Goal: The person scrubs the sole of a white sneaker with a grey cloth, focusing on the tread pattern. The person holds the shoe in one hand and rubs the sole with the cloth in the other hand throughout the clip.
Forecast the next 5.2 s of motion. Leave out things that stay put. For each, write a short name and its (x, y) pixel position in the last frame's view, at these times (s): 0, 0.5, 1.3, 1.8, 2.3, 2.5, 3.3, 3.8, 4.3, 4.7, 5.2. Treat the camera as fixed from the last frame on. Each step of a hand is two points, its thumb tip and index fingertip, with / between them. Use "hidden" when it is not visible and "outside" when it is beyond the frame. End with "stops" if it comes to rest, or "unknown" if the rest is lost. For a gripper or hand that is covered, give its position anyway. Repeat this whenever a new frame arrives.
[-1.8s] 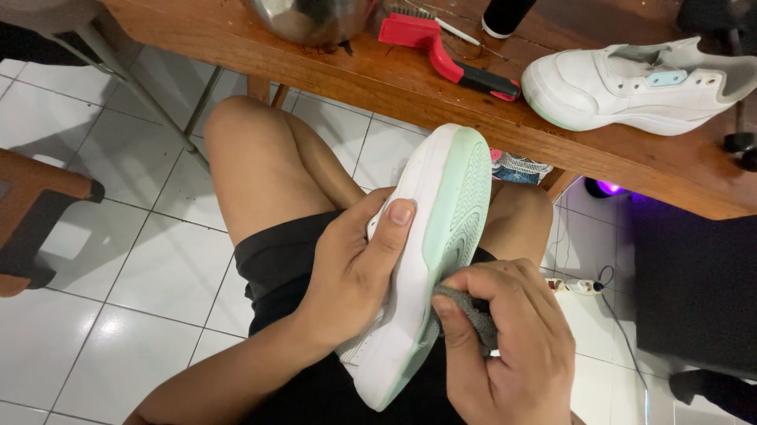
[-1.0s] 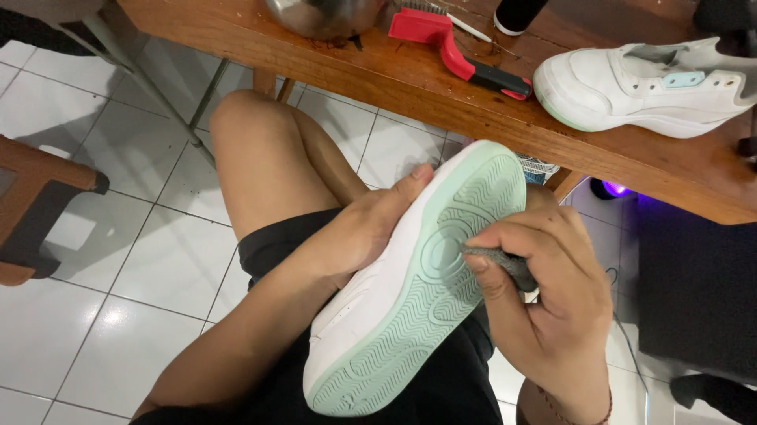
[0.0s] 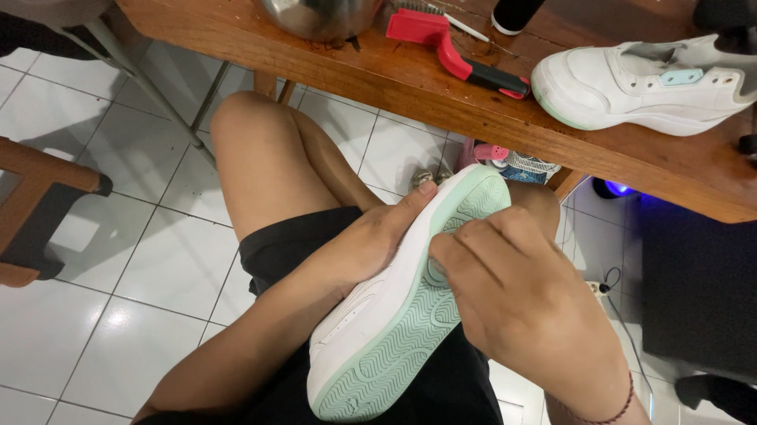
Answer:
white sneaker with mint sole: (405, 295) (411, 295) (412, 291) (408, 299) (418, 289) (421, 289) (410, 296) (412, 295) (410, 294) (411, 295) (423, 292)
grey cloth: (481, 259) (513, 265) (467, 257) (499, 276) (532, 295) (510, 292) (448, 284) (454, 284) (449, 278) (448, 281) (561, 306)
left hand: (433, 180)/(440, 248) (441, 187)/(459, 240) (438, 180)/(461, 234) (444, 195)/(459, 237) (432, 185)/(472, 227) (437, 184)/(469, 238) (440, 190)/(422, 250) (443, 189)/(435, 248) (434, 187)/(447, 245) (436, 189)/(450, 243) (430, 191)/(468, 227)
right hand: (460, 254)/(449, 261) (478, 259)/(481, 252) (464, 247)/(461, 242) (472, 273)/(448, 271) (497, 283)/(499, 276) (478, 276)/(480, 270) (462, 288)/(453, 265) (474, 281)/(457, 269) (458, 274)/(452, 256) (464, 280)/(452, 263) (518, 280)/(529, 281)

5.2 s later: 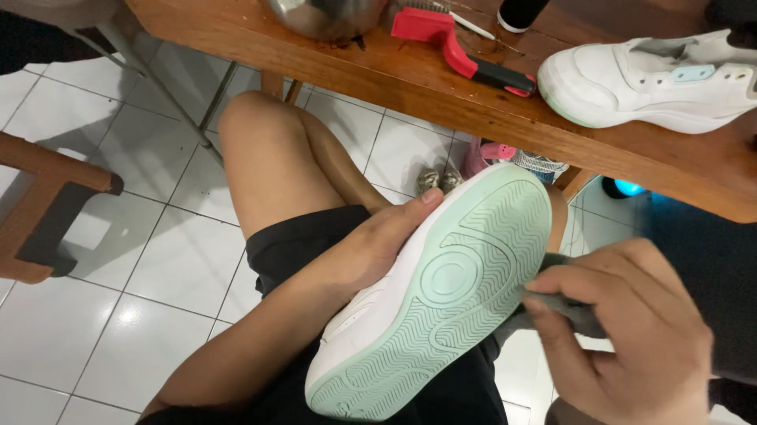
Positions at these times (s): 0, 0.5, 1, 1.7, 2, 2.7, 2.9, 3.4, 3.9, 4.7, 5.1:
white sneaker with mint sole: (428, 293) (425, 290) (439, 239) (441, 238) (414, 218) (426, 220) (428, 228) (428, 238) (425, 238) (423, 241) (424, 234)
grey cloth: (568, 309) (498, 315) (490, 316) (484, 307) (510, 301) (506, 306) (505, 303) (502, 304) stops
left hand: (436, 192)/(474, 228) (435, 187)/(437, 248) (400, 219)/(427, 184) (426, 249)/(423, 191) (364, 156)/(365, 198) (381, 124)/(404, 155) (385, 132)/(425, 164) (386, 142)/(449, 176) (381, 143)/(445, 181) (382, 150)/(442, 184) (380, 145)/(438, 163)
right hand: (524, 283)/(535, 283) (466, 299)/(471, 295) (463, 294)/(473, 294) (487, 266)/(482, 265) (607, 273)/(601, 255) (526, 278)/(519, 279) (510, 263)/(501, 271) (492, 260)/(505, 240) stops

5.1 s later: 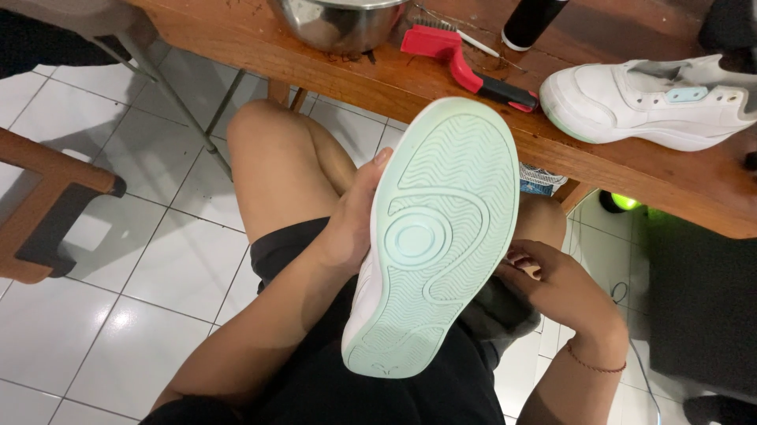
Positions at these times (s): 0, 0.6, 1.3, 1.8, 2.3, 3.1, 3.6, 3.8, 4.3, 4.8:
white sneaker with mint sole: (431, 238) (392, 198) (396, 187) (406, 161) (380, 147) (227, 172) (380, 144) (359, 120) (399, 162) (361, 229)
grey cloth: (499, 309) (502, 294) (502, 294) (502, 294) (502, 294) (484, 284) (456, 286) (474, 349) (479, 295) (479, 295)
left hand: (390, 150)/(445, 170) (355, 102)/(396, 125) (323, 96)/(376, 115) (315, 118)/(360, 77) (396, 231)/(399, 157) (174, 177)/(284, 139) (339, 159)/(387, 134) (366, 137)/(366, 109) (383, 214)/(393, 166) (363, 236)/(409, 209)
right hand: (491, 270)/(504, 251) (579, 241)/(563, 290) (527, 278)/(522, 244) (418, 276)/(500, 204) (405, 281)/(485, 206) (521, 294)/(510, 252) (457, 267)/(456, 259) (507, 314)/(501, 293) (515, 247)/(529, 275) (499, 297)/(523, 182)

